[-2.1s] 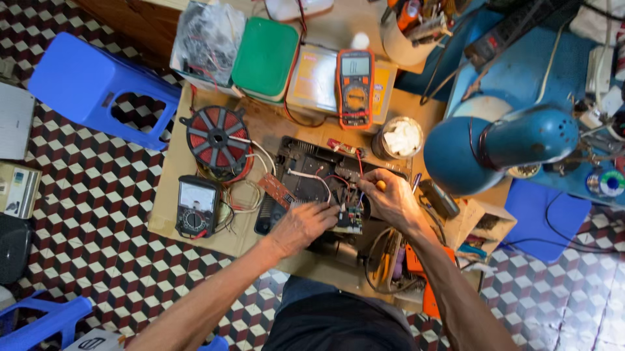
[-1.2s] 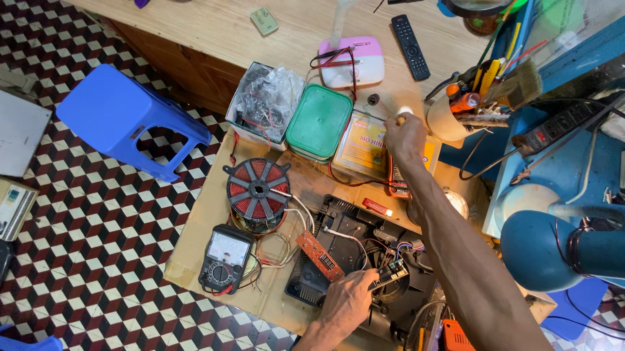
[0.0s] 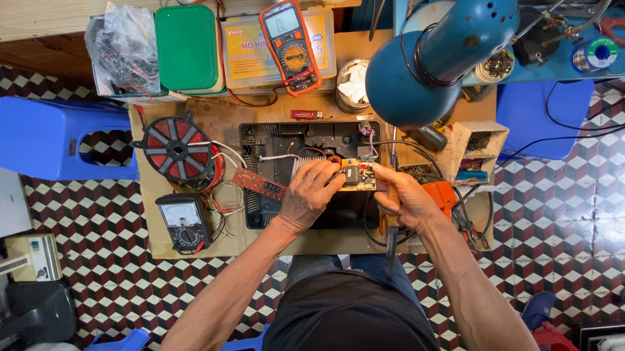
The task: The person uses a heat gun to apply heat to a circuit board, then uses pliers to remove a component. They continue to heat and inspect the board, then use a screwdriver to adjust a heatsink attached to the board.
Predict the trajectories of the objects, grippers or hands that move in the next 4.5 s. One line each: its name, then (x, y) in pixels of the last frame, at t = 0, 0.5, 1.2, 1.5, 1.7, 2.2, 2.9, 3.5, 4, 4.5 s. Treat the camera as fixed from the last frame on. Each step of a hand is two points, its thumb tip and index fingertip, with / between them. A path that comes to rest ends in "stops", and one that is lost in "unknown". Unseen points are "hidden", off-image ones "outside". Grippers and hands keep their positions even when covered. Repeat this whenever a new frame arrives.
circuit board with silver heatsink: (344, 175) (351, 164) (343, 163) (336, 163) (330, 164) stops
knife with orange handle: (393, 229) (406, 209) (426, 178) (483, 186) (439, 156) (399, 152) (392, 158) (387, 162) stops
left hand: (333, 183)/(341, 174) (335, 187)/(348, 165) (332, 158)/(337, 152) (328, 159)/(327, 152) (326, 157)/(326, 152) (322, 156)/(323, 151) (326, 154)/(327, 153) stops
right hand: (379, 164)/(373, 178) (373, 160)/(382, 172) (410, 160)/(394, 162) (575, 138)/(500, 162) (503, 142)/(471, 154) (424, 143)/(417, 145) (404, 159)/(396, 151) (397, 168)/(386, 155) stops

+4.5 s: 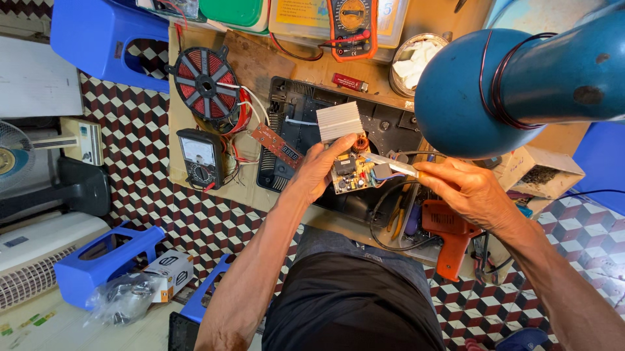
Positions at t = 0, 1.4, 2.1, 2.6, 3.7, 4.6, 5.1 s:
knife with orange handle: (416, 172) (413, 173) (412, 173) (412, 173) (407, 181) (402, 183) (399, 184)
left hand: (349, 138)/(354, 137) (350, 144)/(355, 139) (351, 143)/(358, 140) (350, 141)/(354, 137) (334, 128)/(366, 133) (309, 123)/(355, 126) (312, 124)/(359, 130)
right hand: (425, 183)/(420, 164) (421, 187)/(415, 167) (420, 187)/(416, 167) (419, 187)/(414, 167) (411, 193)/(408, 172) (408, 195)/(400, 174) (406, 196)/(398, 175)

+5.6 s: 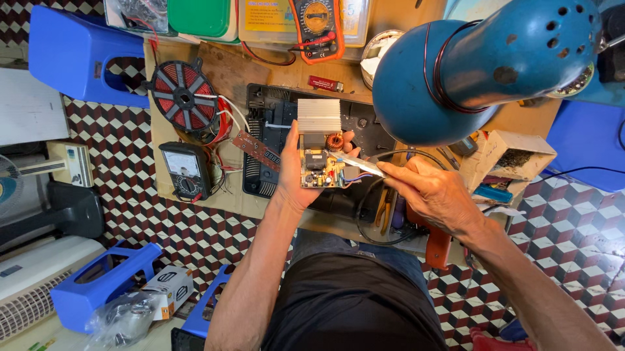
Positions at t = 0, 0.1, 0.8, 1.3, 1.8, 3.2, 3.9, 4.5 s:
knife with orange handle: (383, 173) (384, 172) (386, 170) (390, 171) (393, 170) (398, 171) (394, 172) (390, 172)
right hand: (390, 184)/(381, 164) (390, 184)/(383, 165) (393, 182)/(386, 162) (394, 180)/(393, 169) (395, 180)/(397, 165) (402, 180)/(399, 161) (395, 182)/(392, 164) (390, 181)/(394, 165)

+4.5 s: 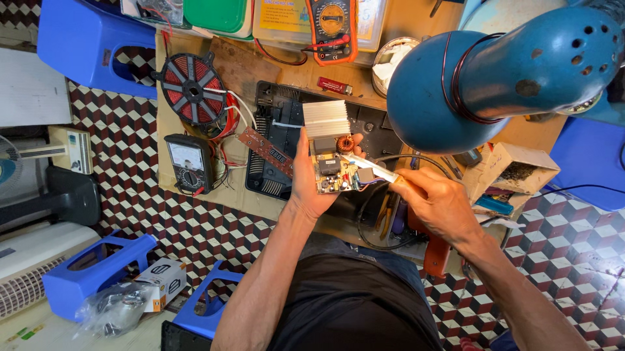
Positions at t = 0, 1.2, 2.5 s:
circuit board with silver heatsink: (331, 147) (332, 148) (380, 125)
left hand: (302, 128)/(344, 124) (302, 137)/(340, 134) (357, 141)/(362, 138)
right hand: (395, 187)/(398, 171) (396, 188)/(395, 184) (407, 181)/(400, 198)

